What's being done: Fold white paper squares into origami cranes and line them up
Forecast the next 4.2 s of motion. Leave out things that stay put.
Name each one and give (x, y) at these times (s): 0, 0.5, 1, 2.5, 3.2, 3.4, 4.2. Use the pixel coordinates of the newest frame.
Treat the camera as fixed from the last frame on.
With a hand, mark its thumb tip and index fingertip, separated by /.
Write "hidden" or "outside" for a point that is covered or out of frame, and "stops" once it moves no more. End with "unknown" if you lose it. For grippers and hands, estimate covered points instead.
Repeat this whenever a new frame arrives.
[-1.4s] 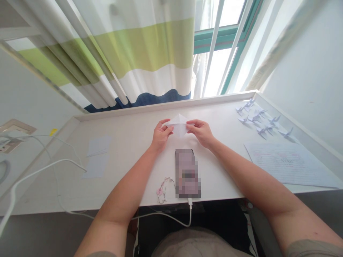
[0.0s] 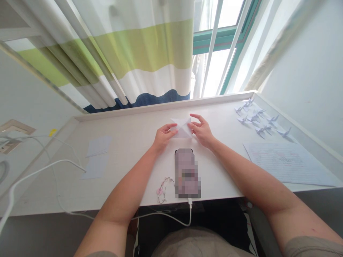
left hand: (179, 130)/(176, 125) (178, 130)/(176, 126) (181, 131)/(176, 125) (182, 130)/(180, 124) (180, 128)/(177, 125) (181, 129)/(178, 125) (186, 132)/(185, 130)
right hand: (187, 123)/(189, 116) (183, 128)/(183, 123) (180, 130)/(179, 124) (183, 127)/(188, 123) (181, 128)/(181, 127) (182, 128)/(182, 127) (181, 128)/(187, 121)

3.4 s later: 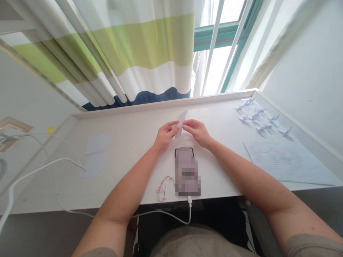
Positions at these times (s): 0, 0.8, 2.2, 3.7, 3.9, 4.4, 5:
white origami paper: (180, 124) (181, 123) (185, 128) (185, 135) (184, 135) (182, 133) (184, 129)
left hand: (181, 127)/(178, 123) (186, 130)/(186, 129) (183, 135)/(183, 139) (184, 131)/(183, 134) (182, 129)/(183, 132) (179, 128)/(182, 131) (178, 125)/(177, 121)
right hand: (182, 126)/(183, 126) (182, 126)/(188, 119) (189, 124)/(184, 115) (187, 129)/(185, 131) (186, 130)/(184, 131) (187, 128)/(179, 130) (188, 125)/(185, 124)

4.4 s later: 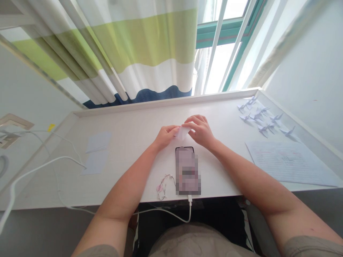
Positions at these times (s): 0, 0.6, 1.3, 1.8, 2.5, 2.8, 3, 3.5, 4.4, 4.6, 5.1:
white origami paper: (183, 132) (185, 128) (185, 128) (186, 129) (182, 127) (183, 129) (182, 129) (182, 126) (181, 119) stops
left hand: (180, 127)/(183, 129) (179, 124)/(178, 120) (181, 128)/(178, 119) (183, 128)/(181, 121) (179, 124)/(171, 123) (183, 128)/(177, 123) (183, 128)/(176, 123) (180, 125)/(173, 124) (180, 125)/(173, 121) (180, 124)/(175, 122) (176, 121)/(172, 118)
right hand: (188, 127)/(180, 128) (189, 123)/(186, 123) (185, 127)/(180, 122) (185, 129)/(183, 127) (186, 127)/(183, 126) (188, 126)/(187, 125) (185, 127)/(185, 126) (186, 127)/(186, 127) (192, 116)/(192, 115) (186, 121)/(190, 115) (186, 123)/(188, 117)

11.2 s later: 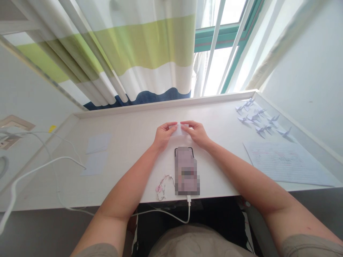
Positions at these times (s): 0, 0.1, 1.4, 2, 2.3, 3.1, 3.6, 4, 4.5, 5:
left hand: (180, 126)/(177, 124) (180, 127)/(177, 124) (183, 127)/(179, 125) (181, 127)/(179, 124) (182, 128)/(180, 126) (182, 128)/(178, 127) (179, 129)/(179, 129) (179, 130)/(181, 130) (177, 126)/(177, 127) (179, 128)/(179, 127)
right hand: (180, 126)/(180, 124) (180, 126)/(180, 125) (179, 126)/(180, 127) (179, 126)/(180, 126) (179, 128)/(180, 128) (180, 129)/(179, 131) (181, 130)/(180, 132) (181, 130)/(180, 134) (184, 125)/(182, 121) (182, 127)/(180, 126)

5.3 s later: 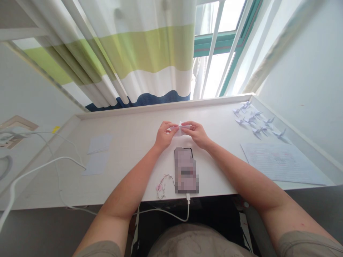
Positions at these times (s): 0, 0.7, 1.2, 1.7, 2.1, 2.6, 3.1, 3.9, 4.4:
left hand: (179, 127)/(178, 126) (179, 129)/(179, 129) (180, 129)/(178, 130) (180, 128)/(178, 129) (181, 128)/(177, 128) (181, 128)/(176, 126) (181, 126)/(175, 133) (179, 125)/(179, 127) (180, 126)/(178, 129)
right hand: (181, 129)/(181, 126) (180, 129)/(180, 127) (179, 130)/(177, 127) (177, 132)/(178, 133) (178, 130)/(180, 132) (178, 130)/(179, 132) (182, 126)/(184, 128) (180, 128)/(181, 133) (181, 127)/(183, 132)

